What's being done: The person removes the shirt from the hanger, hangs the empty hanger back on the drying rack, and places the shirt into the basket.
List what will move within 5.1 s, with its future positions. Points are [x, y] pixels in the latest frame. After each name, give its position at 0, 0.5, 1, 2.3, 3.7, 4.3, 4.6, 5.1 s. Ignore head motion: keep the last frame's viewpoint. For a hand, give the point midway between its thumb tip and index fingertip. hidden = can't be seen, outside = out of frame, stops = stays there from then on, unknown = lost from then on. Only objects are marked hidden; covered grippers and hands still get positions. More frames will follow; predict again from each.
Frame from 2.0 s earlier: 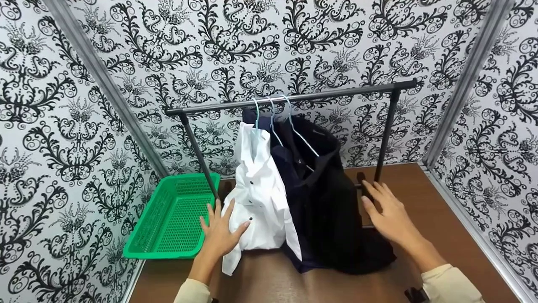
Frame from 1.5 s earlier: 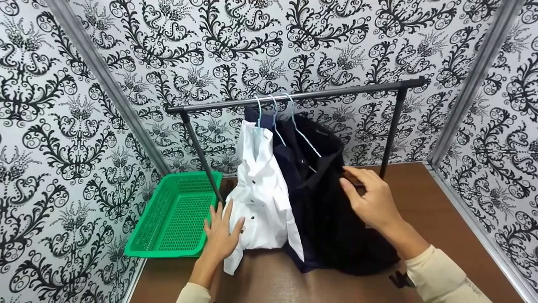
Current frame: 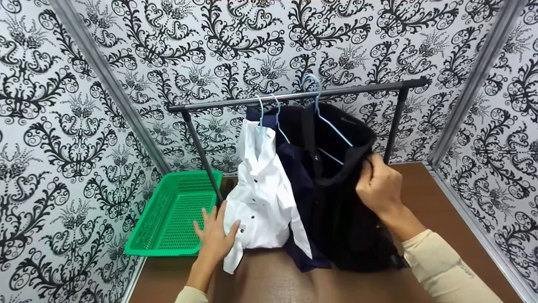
black shirt: [345, 189] [354, 196] [351, 202] [351, 209] stops
light blue wire hanger: [324, 130] [338, 141] [334, 148] [323, 157] [316, 158] stops
left hand: [233, 214] [229, 208] [276, 180] [319, 142] [310, 139] stops
right hand: [366, 164] [386, 174] [383, 178] [375, 175] [365, 175] [374, 174] [377, 170] [385, 169]

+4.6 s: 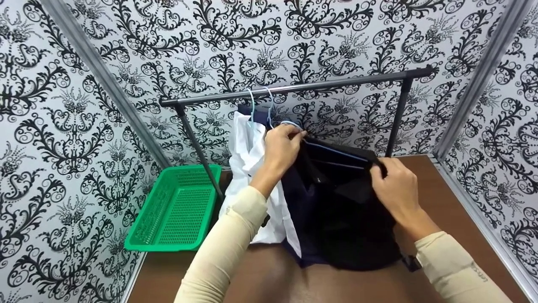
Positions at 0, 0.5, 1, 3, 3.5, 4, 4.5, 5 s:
light blue wire hanger: [313, 150] [314, 149] [314, 149] [317, 153] [321, 158] [326, 161] [337, 163] [344, 165]
left hand: [306, 134] [308, 136] [308, 136] [307, 134] [313, 138] [322, 140] [339, 140] [340, 143]
right hand: [378, 165] [386, 164] [392, 167] [384, 165] [382, 164] [357, 169] [348, 164] [358, 164]

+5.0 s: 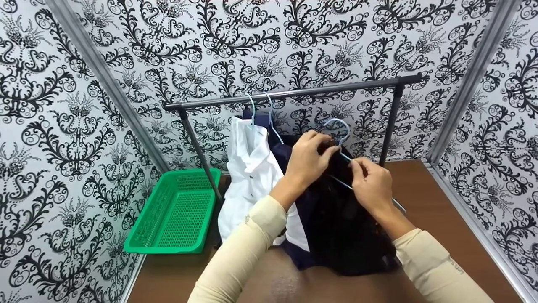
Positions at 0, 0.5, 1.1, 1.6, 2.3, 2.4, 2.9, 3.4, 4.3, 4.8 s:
light blue wire hanger: [340, 167] [348, 170] [354, 170] [359, 170] [373, 165] [374, 166] [382, 166] [402, 166] [375, 143] [348, 122]
left hand: [337, 145] [346, 150] [348, 151] [344, 154] [330, 154] [331, 154] [326, 152] [318, 147] [327, 160] [332, 174]
right hand: [354, 166] [363, 168] [370, 165] [380, 164] [389, 155] [384, 154] [394, 154] [416, 156] [386, 134] [355, 114]

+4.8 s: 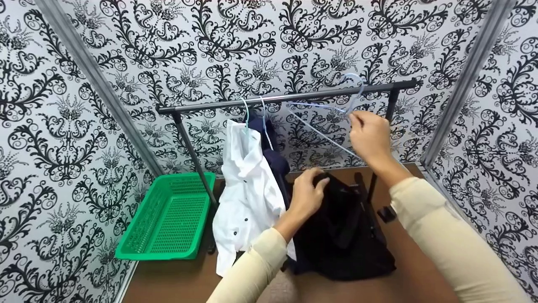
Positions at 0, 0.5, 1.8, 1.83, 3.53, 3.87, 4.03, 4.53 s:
black shirt: [340, 229] [337, 231] [338, 236] [338, 236] hidden hidden hidden [343, 244]
light blue wire hanger: [344, 126] [333, 138] [334, 137] [333, 137] [330, 140] stops
left hand: [328, 178] [327, 184] [322, 193] [322, 193] unknown
right hand: [351, 119] [341, 132] [346, 142] [346, 142] [340, 143] [339, 144] [339, 143] [336, 134]

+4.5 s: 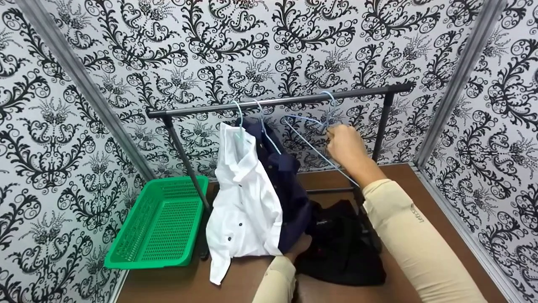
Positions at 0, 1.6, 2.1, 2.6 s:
black shirt: [340, 247] hidden [250, 262] hidden
right hand: [331, 137] [342, 138] [348, 141] [350, 142]

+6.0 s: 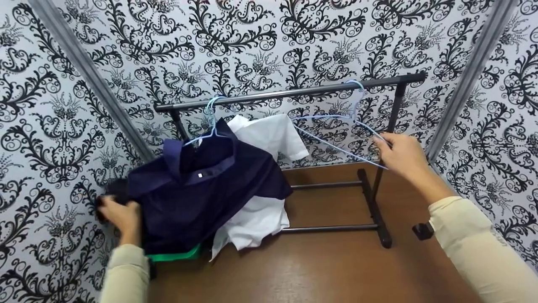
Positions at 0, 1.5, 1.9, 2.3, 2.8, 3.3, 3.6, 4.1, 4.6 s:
black shirt: [116, 194] hidden [158, 226] stops
navy polo shirt: [202, 192] [202, 192] [202, 192] [226, 201] [212, 211] [218, 216] [233, 211] [273, 209] [321, 219]
light blue wire hanger: [212, 136] [212, 136] [212, 136] [228, 138] [228, 139] [233, 127] [249, 109] [275, 96] [300, 100]
right hand: [377, 145] [355, 135] [291, 161] [223, 187] [232, 186] [243, 173] [263, 158] [311, 144] [343, 150]

